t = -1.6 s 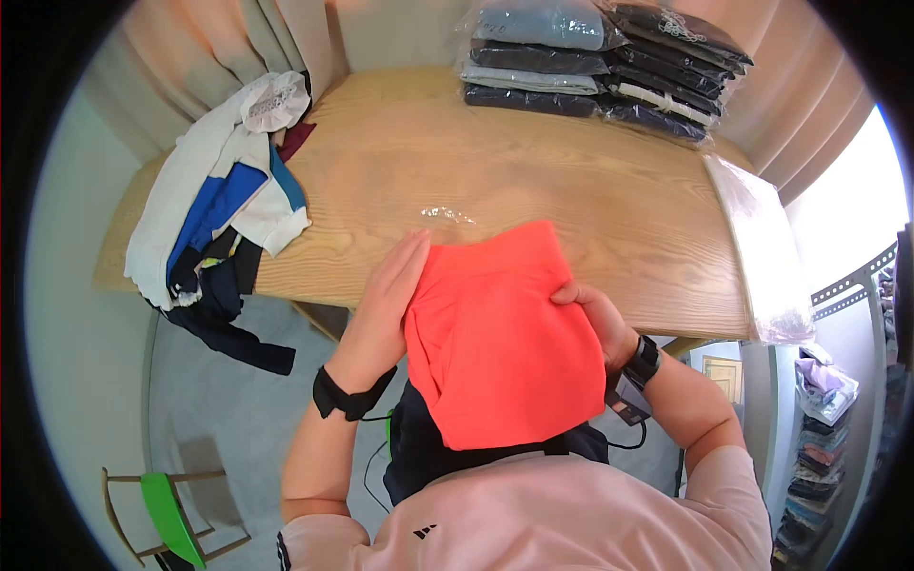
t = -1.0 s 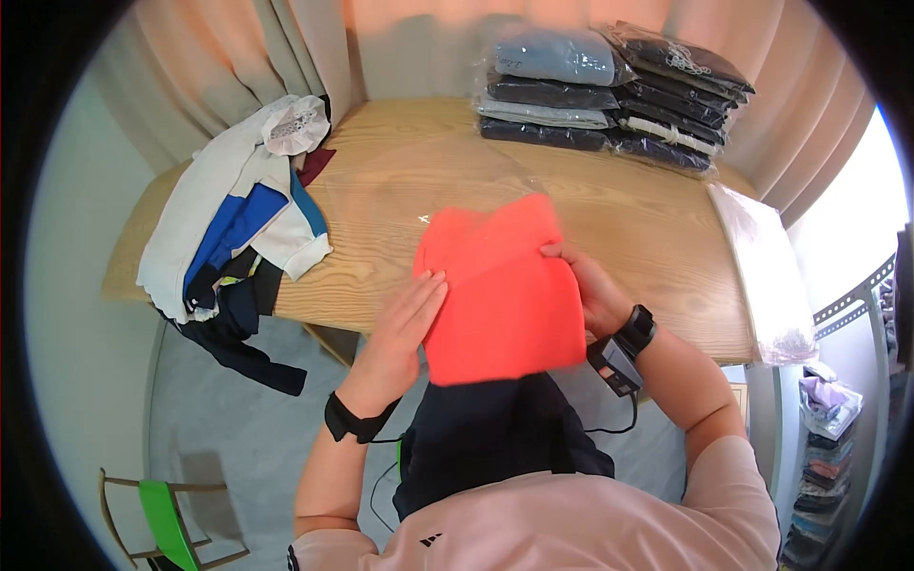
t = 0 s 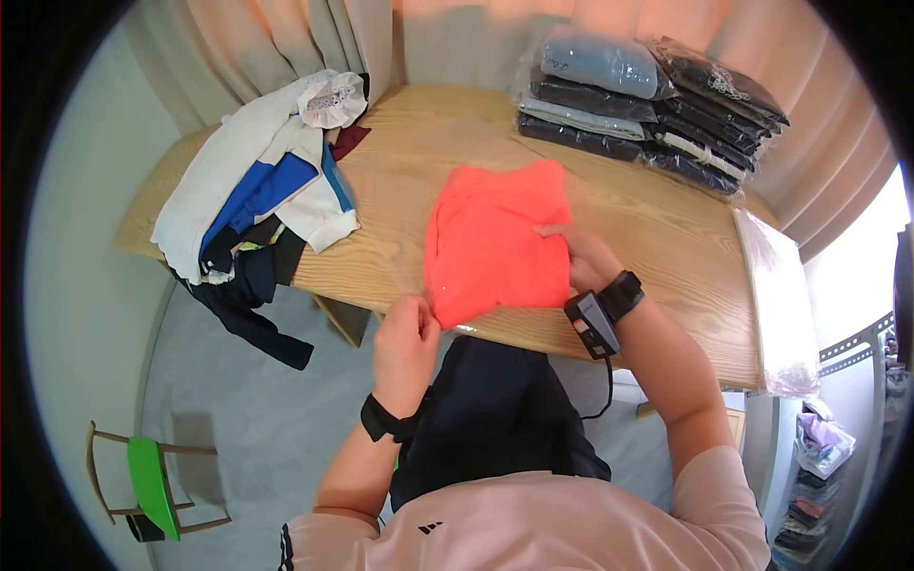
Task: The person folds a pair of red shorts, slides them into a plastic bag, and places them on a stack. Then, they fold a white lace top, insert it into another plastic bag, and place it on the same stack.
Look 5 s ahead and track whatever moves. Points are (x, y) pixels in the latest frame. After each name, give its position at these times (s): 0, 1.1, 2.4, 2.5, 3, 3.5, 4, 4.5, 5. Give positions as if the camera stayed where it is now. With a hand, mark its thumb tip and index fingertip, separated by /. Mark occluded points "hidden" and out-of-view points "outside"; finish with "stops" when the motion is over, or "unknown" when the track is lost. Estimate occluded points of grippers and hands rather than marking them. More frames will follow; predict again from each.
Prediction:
red shorts: (498, 243) (491, 219) (444, 185) (449, 187) (452, 205) (534, 233) (585, 257) (602, 223) (605, 267)
clear plastic bag: (494, 236) (495, 257) (463, 249) (468, 251) (478, 281) (547, 312) (582, 344) (604, 277) (649, 206)
left hand: (429, 315)/(421, 311) (484, 350)/(479, 343) (438, 357)/(430, 359) (440, 357)/(432, 358) (335, 323)/(347, 321) (459, 297)/(459, 309) (475, 349)/(494, 308) (478, 204)/(493, 193) (493, 75)/(517, 97)
right hand: (533, 228)/(522, 226) (522, 231)/(511, 224) (467, 201)/(452, 221) (478, 207)/(467, 218) (620, 254)/(611, 265) (670, 337)/(670, 351) (687, 373)/(701, 343) (718, 268)/(712, 245) (781, 197)/(760, 206)

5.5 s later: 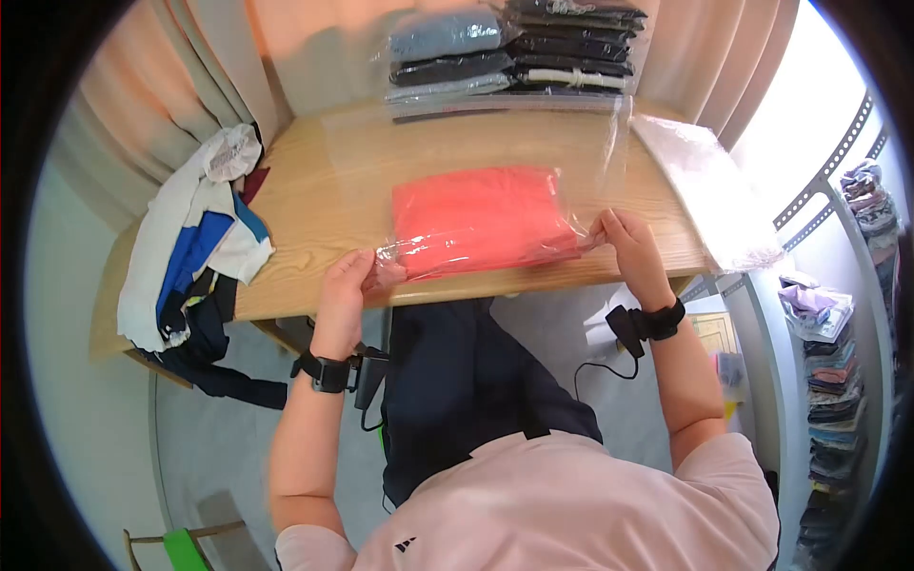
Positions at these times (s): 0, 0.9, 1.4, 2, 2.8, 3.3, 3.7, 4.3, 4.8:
clear plastic bag: (483, 193) (491, 227) (488, 224) (484, 228) stops
left hand: (368, 248)/(387, 260) (386, 262)/(401, 280) (466, 250)/(471, 207) (468, 266)/(463, 226) (453, 254)/(461, 227) (451, 248)/(458, 204) (462, 258)/(458, 222) (457, 253)/(458, 222) (413, 306)/(411, 259)
right hand: (602, 211)/(591, 236) (519, 254)/(518, 225) (487, 248)/(490, 213) (486, 258)/(487, 222) (516, 243)/(507, 218) (514, 236)/(509, 202) (503, 242)/(497, 224) (511, 244)/(498, 222) (574, 275)/(569, 235)

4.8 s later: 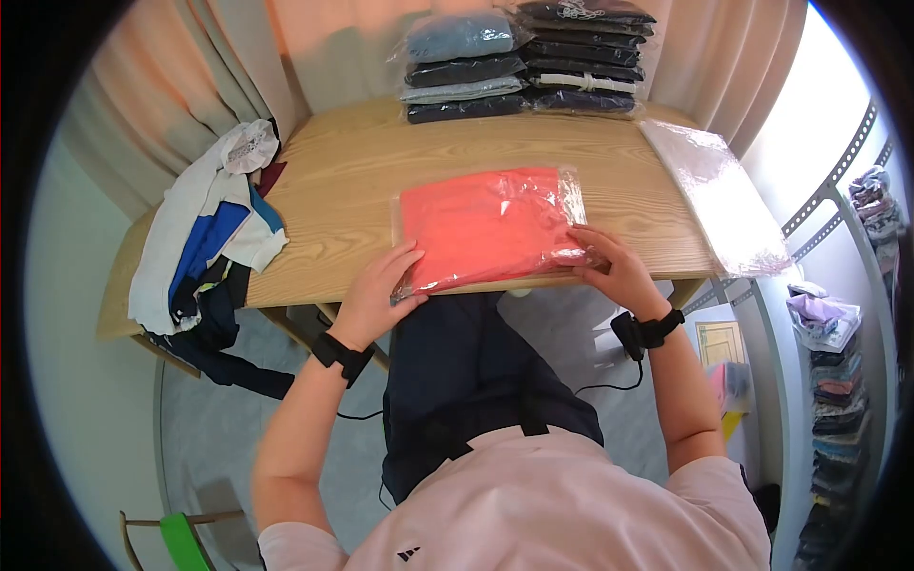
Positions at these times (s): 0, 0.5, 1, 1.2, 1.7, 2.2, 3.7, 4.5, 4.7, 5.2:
red shorts: (486, 228) (490, 189) (477, 180) (479, 169) (487, 214) (494, 218) (596, 2) outside stops
clear plastic bag: (491, 228) (496, 189) (479, 179) (479, 167) (489, 212) (495, 218) (592, 2) outside stops
left hand: (421, 297)/(420, 251) (387, 180)/(391, 175) (396, 210)/(397, 176) (388, 189)/(389, 178) (412, 209)/(416, 215) (421, 233)/(424, 229) (397, 242)/(396, 250) stops
right hand: (580, 273)/(575, 234) (588, 187)/(579, 171) (546, 179)/(539, 159) (560, 169)/(558, 162) (593, 188)/(578, 197) (540, 300)/(521, 294) outside (600, 23)/outside (602, 26)/outside (602, 33)/outside

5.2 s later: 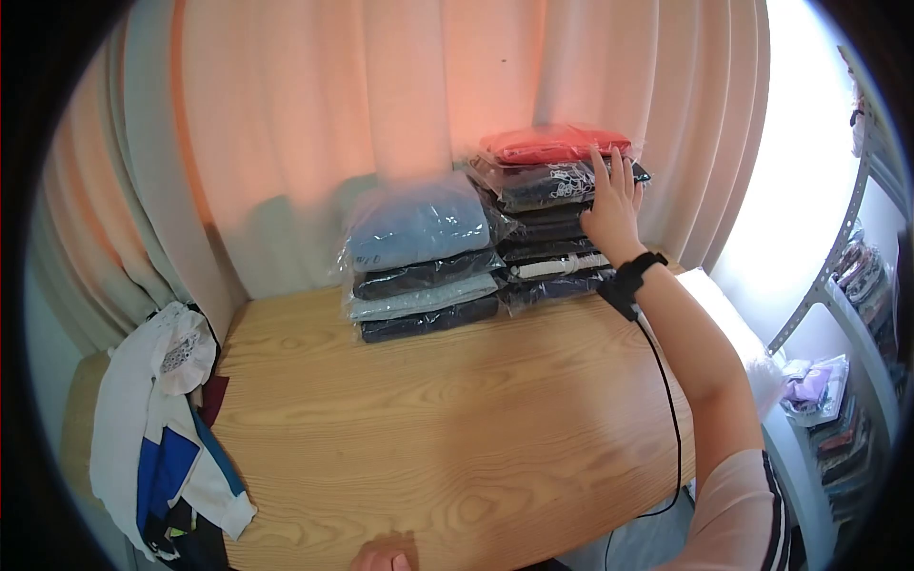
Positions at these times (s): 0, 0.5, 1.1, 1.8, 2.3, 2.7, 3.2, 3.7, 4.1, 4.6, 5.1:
white lace top: (126, 400) (126, 400) (120, 420) (154, 467) (362, 526) (400, 504) (483, 484) (467, 479) (485, 465) (479, 454) (498, 473)
left hand: (396, 555)/(394, 554) (348, 556)/(367, 562) (177, 395)/(169, 378) (230, 494)/(233, 429) outside (339, 560)/(316, 522) (391, 485)/(395, 452) (340, 467)/(321, 428) (378, 431)/(346, 378) (357, 439)/(342, 379) (390, 530)/(387, 478)
right hand: (595, 208)/(596, 151) (485, 365)/(468, 355) (470, 400)/(460, 401) (468, 410)/(454, 414) (440, 501)/(418, 488) (560, 453)/(540, 449) (633, 375)/(626, 353) (546, 341)/(556, 338) (595, 305)/(597, 298) (696, 466)/(688, 484) (651, 511)/(647, 504)

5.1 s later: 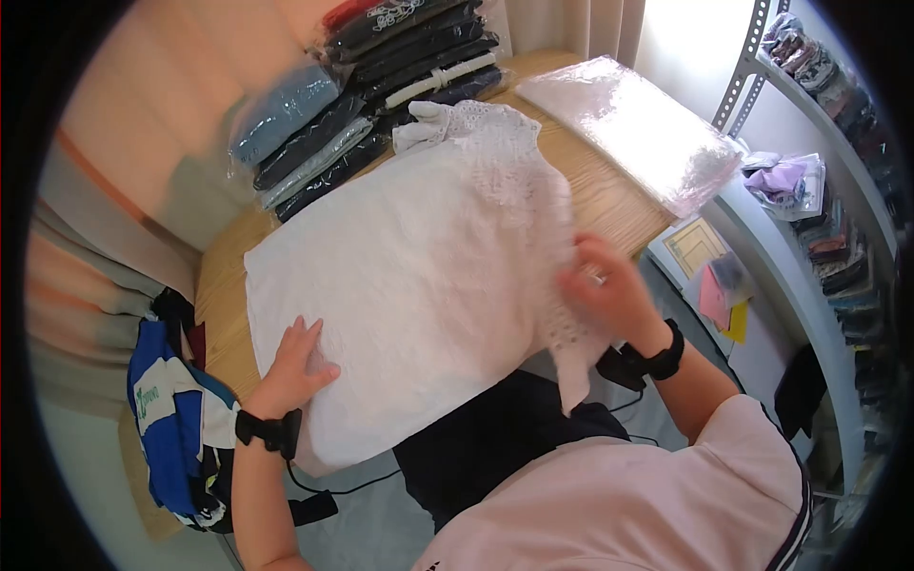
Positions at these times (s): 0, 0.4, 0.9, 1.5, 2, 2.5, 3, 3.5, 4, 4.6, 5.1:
white lace top: (414, 285) (400, 279) (429, 284) (416, 290) (414, 309) (428, 339) (409, 298) (421, 281) (398, 291) (405, 287) (418, 296)
left hand: (334, 373)/(319, 325) (336, 370)/(316, 322) (334, 369)/(315, 321) (220, 446)/(224, 436) (306, 458)/(309, 459) (286, 466)/(288, 447) (247, 417)/(252, 392) (269, 393)/(273, 369) (247, 404)/(246, 379) (239, 287)/(241, 287) (262, 289)/(259, 286)
right hand: (565, 283)/(562, 277) (541, 259)/(545, 243) (650, 227)/(647, 208) (587, 316)/(581, 286) (622, 295)/(608, 278) (675, 224)/(646, 222) (638, 180)/(625, 157) (565, 246)/(548, 214) (568, 238)/(534, 208) (489, 121)/(467, 108) (492, 130)/(479, 115)

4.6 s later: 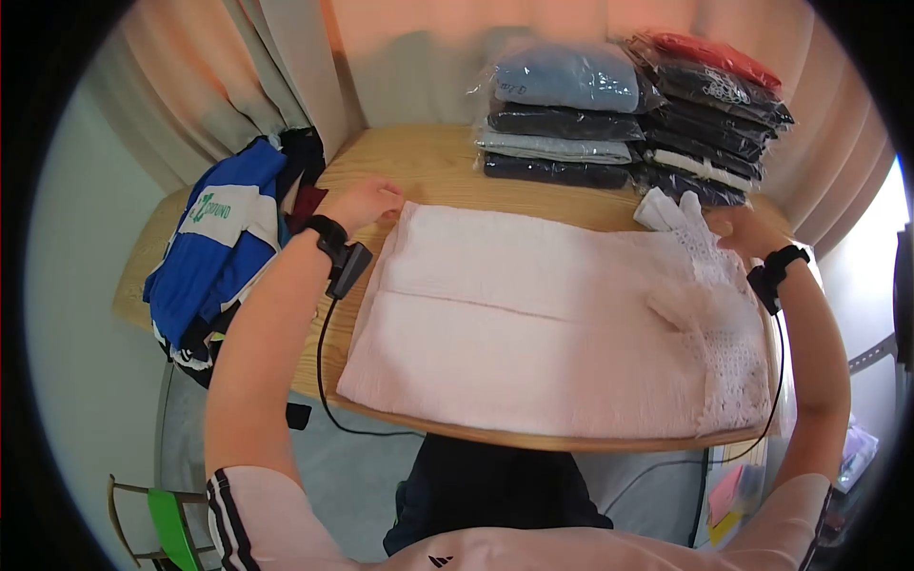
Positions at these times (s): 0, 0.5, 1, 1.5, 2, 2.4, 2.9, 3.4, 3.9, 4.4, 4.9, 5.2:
white lace top: (550, 321) (549, 334) (563, 330) (568, 325) (563, 347) (574, 353) (570, 355) (533, 349) (539, 352) (528, 354) (561, 367) (592, 375)
left hand: (403, 197)/(402, 197) (419, 214)/(415, 208) (413, 205)/(408, 200) (379, 211)/(377, 203) (362, 319)/(367, 309) (346, 302)/(349, 291) (395, 334)/(416, 296) (349, 299)/(330, 310) (361, 300)/(362, 295) (329, 299)/(340, 301) (462, 293)/(459, 275) (549, 360)/(550, 322)
right hand: (727, 250)/(716, 221) (716, 253)/(713, 230) (702, 246)/(686, 213) (748, 264)/(749, 232) (761, 358)/(754, 317) (787, 355)/(784, 330) (700, 383)/(706, 338) (668, 407)/(677, 359) (664, 408)/(674, 364) (536, 422)/(555, 370) (539, 427)/(547, 382) (609, 368)/(611, 341)

